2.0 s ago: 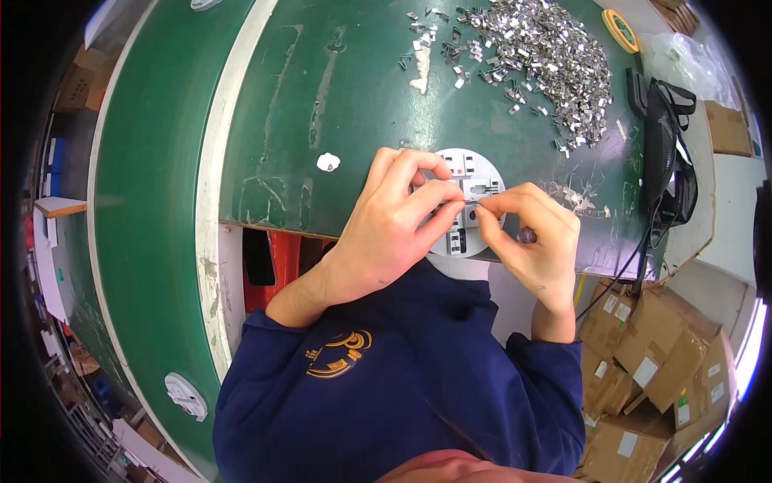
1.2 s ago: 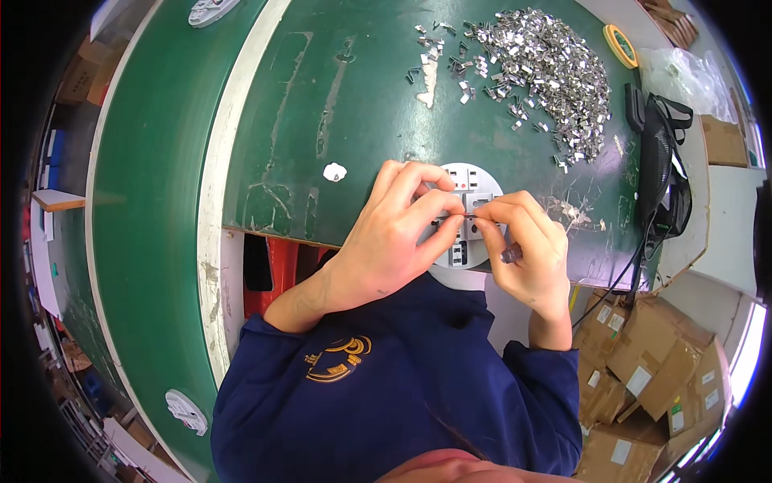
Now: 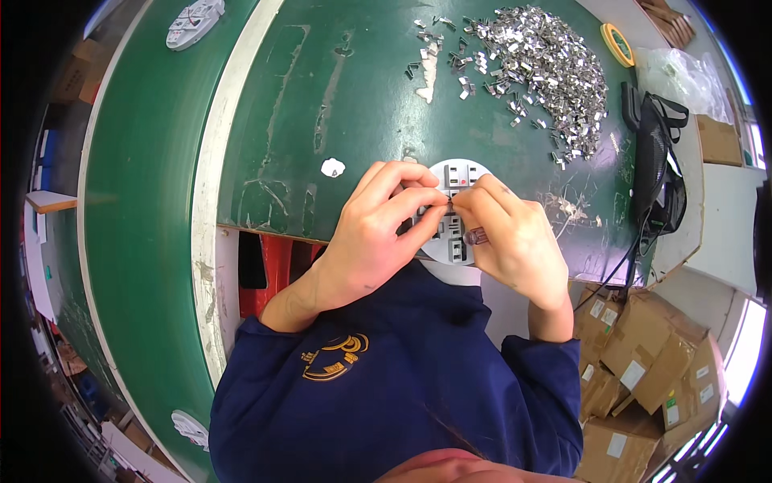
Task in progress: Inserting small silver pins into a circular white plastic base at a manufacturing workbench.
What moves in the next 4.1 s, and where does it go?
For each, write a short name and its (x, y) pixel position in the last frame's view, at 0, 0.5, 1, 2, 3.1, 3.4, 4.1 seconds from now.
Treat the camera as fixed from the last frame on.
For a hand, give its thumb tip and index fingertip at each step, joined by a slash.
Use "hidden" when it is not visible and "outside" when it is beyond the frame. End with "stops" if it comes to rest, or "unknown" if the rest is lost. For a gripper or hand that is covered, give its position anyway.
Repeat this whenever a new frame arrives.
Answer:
round white plastic base: (456, 213) (456, 215) (458, 210) (177, 186) (140, 284) stops
round white plastic base: (194, 23) (194, 23) (194, 23) (194, 23) (259, 42) (469, 212) (472, 223)
small purple-handled screwdriver: (476, 237) (494, 223) (469, 208) (495, 223) (552, 108) (581, 194) (540, 212)
small silver pin: hidden hidden hidden hidden (484, 99) (521, 167) (478, 205)
left hand: (437, 209)/(439, 197) (435, 218)/(439, 194) (458, 267)/(452, 158) (215, 166)/(149, 164) (304, 65)/(241, 20) (434, 223)/(443, 115) (440, 216)/(451, 205)
right hand: (470, 215)/(464, 205) (473, 210)/(478, 211) (594, 206)/(533, 253) (589, 193)/(538, 231) (488, 103)/(490, 99) (525, 175)/(520, 161) (487, 210)/(484, 203)

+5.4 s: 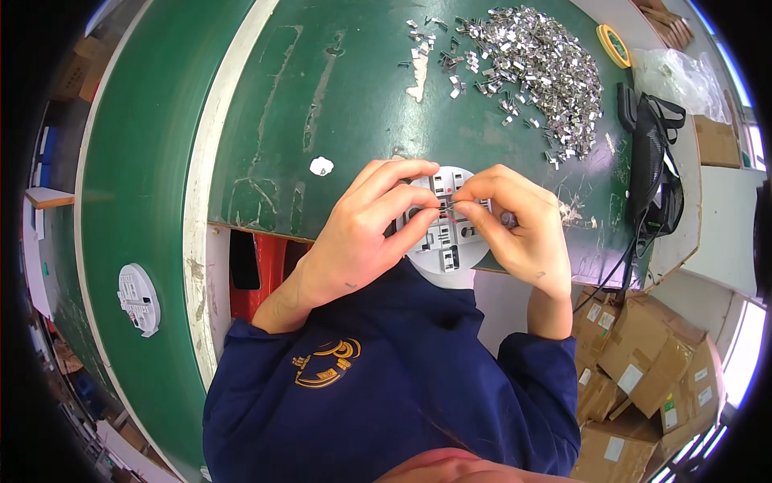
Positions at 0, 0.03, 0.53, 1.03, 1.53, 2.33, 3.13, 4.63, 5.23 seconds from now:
round white plastic base: (443, 220) (443, 220) (442, 219) (442, 217) (441, 213) (449, 217) (448, 210) (442, 197) (442, 197)
small purple-handled screwdriver: (507, 219) (508, 220) (479, 237) (462, 243) (461, 228) (483, 210) (594, 190) (504, 259) (503, 218)
left hand: (426, 215)/(429, 203) (426, 215)/(429, 204) (424, 212)/(425, 201) (422, 216)/(426, 201) (421, 212)/(424, 198) (445, 263)/(437, 165) (446, 260)/(442, 155) (439, 200)/(444, 189) (428, 201)/(433, 188)
right hand: (461, 206)/(462, 199) (461, 206)/(462, 199) (471, 216)/(463, 205) (466, 228)/(464, 215) (459, 215)/(459, 206) (581, 165)/(540, 231) (529, 147)/(528, 196) (465, 209)/(467, 204) (461, 198)/(458, 186)

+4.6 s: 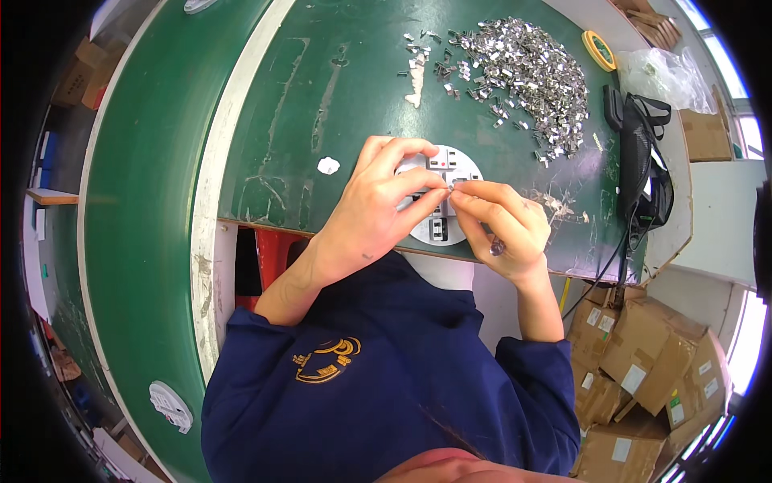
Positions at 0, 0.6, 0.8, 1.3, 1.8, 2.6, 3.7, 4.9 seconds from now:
round white plastic base: (438, 196) (431, 186) (427, 179) (428, 175) (428, 182) (429, 192) (141, 182) (141, 182)
round white plastic base: (200, 4) (200, 4) (200, 4) (200, 4) (200, 4) (200, 4) (165, 60) (459, 193)
small purple-handled screwdriver: (497, 246) (495, 208) (486, 206) (478, 196) (519, 187) hidden hidden (546, 189)
small silver pin: (450, 190) (438, 185) (434, 185) (432, 182) hidden hidden hidden hidden
left hand: (434, 195)/(439, 184) (424, 196)/(429, 183) (422, 193)/(423, 180) (419, 190)/(419, 179) (428, 210)/(426, 162) (438, 242)/(441, 140) (192, 45)/(138, 77) (420, 250)/(447, 169)
right hand: (459, 202)/(460, 194) (455, 192)/(452, 180) (451, 191)/(448, 180) (445, 187)/(448, 182) (472, 167)/(482, 192) (487, 159)/(498, 206) (510, 144)/(508, 136) (492, 177)/(490, 167)

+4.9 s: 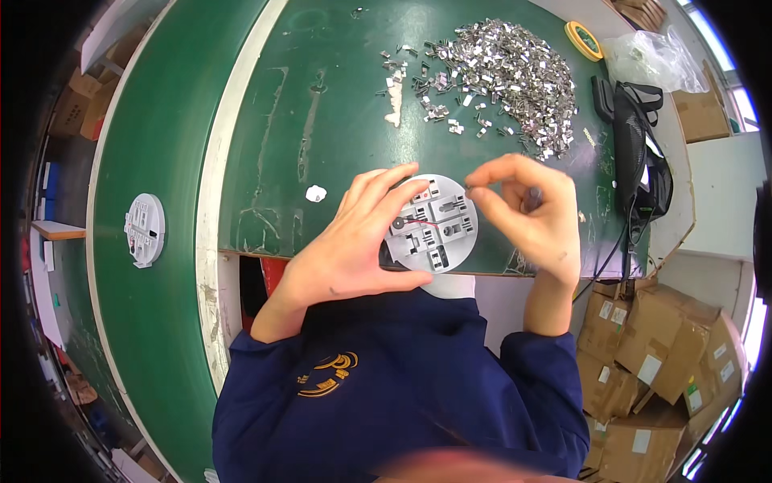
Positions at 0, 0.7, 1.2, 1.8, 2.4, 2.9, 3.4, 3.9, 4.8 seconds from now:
small purple-handled screwdriver: (531, 200) (506, 228) (508, 224) (495, 216) (495, 214) (492, 220) (465, 248) (520, 209) (493, 177)
small silver pin: (467, 188) (449, 220) (447, 221) (442, 218) (441, 220) (440, 217) (428, 217) hidden hidden
left hand: (412, 269)/(431, 189) (425, 230)/(438, 217) (427, 232)/(437, 219) (427, 229)/(429, 221) (427, 232)/(430, 222) (426, 230)/(427, 219) (414, 227)/(418, 214) (425, 256)/(422, 194) (432, 276)/(427, 182)
right hand: (474, 194)/(472, 183) (460, 227)/(459, 217) (459, 223)/(457, 217) (452, 218)/(452, 211) (450, 218)/(447, 212) (452, 219)/(450, 212) (441, 227)/(441, 220) (454, 195)/(474, 214) (457, 143)/(471, 213)

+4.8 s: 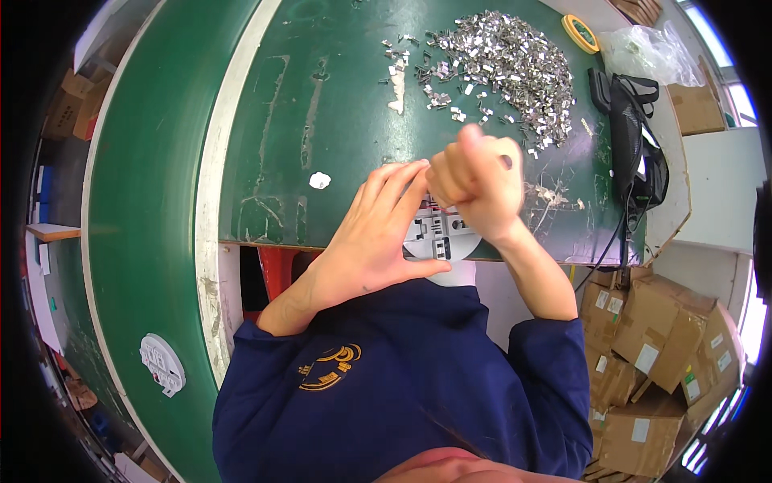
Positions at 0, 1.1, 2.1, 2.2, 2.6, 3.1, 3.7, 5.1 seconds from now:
small purple-handled screwdriver: (504, 162) (501, 128) (508, 221) (505, 219) (500, 215) (497, 234) (483, 255) (481, 231)
small silver pin: hidden (461, 118) (453, 208) (452, 208) (452, 208) (450, 207) (446, 210) (438, 207)
left hand: (438, 262)/(433, 168) (440, 262)/(430, 168) (439, 221)/(444, 208) (440, 221)/(443, 209) (440, 221)/(442, 207) (434, 215)/(438, 204) (432, 213)/(439, 203) (423, 220)/(422, 209)
right hand: (470, 127)/(481, 197) (470, 125)/(466, 115) (464, 214)/(456, 204) (461, 214)/(455, 204) (458, 209)/(458, 202) (455, 218)/(455, 203) (452, 216)/(455, 207) (453, 211)/(454, 209)

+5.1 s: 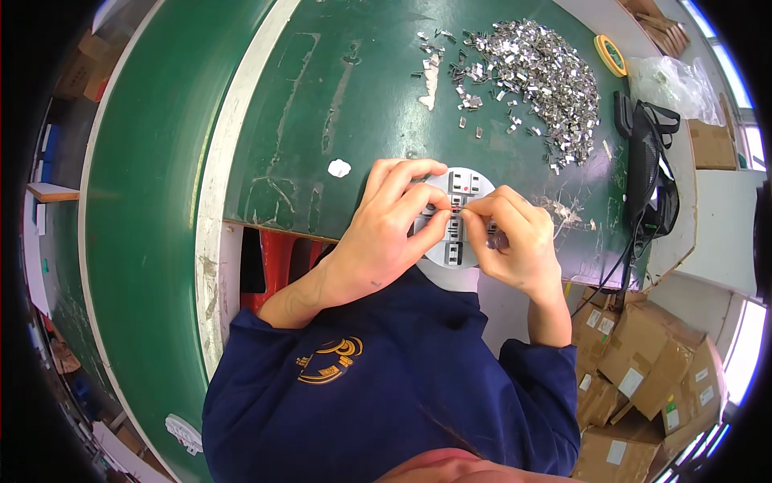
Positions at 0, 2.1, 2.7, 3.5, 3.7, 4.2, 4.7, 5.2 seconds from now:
round white plastic base: (455, 219) (460, 221) (459, 219) (179, 127) (128, 154) (132, 140) stops
small purple-handled screwdriver: (497, 238) (591, 213) (511, 225) (526, 228) (525, 242) (558, 235) (577, 221) (491, 142)
left hand: (440, 219)/(441, 208) (452, 244)/(455, 182) (453, 264)/(462, 174) (252, 131)/(180, 97) (217, 105)/(154, 106) outside outside outside
right hand: (471, 214)/(473, 212) (546, 175)/(526, 227) (483, 186)/(473, 226) (604, 211)/(574, 252) (588, 232)/(565, 268) (562, 213)/(555, 255) (546, 198)/(541, 229) (485, 141)/(479, 131)

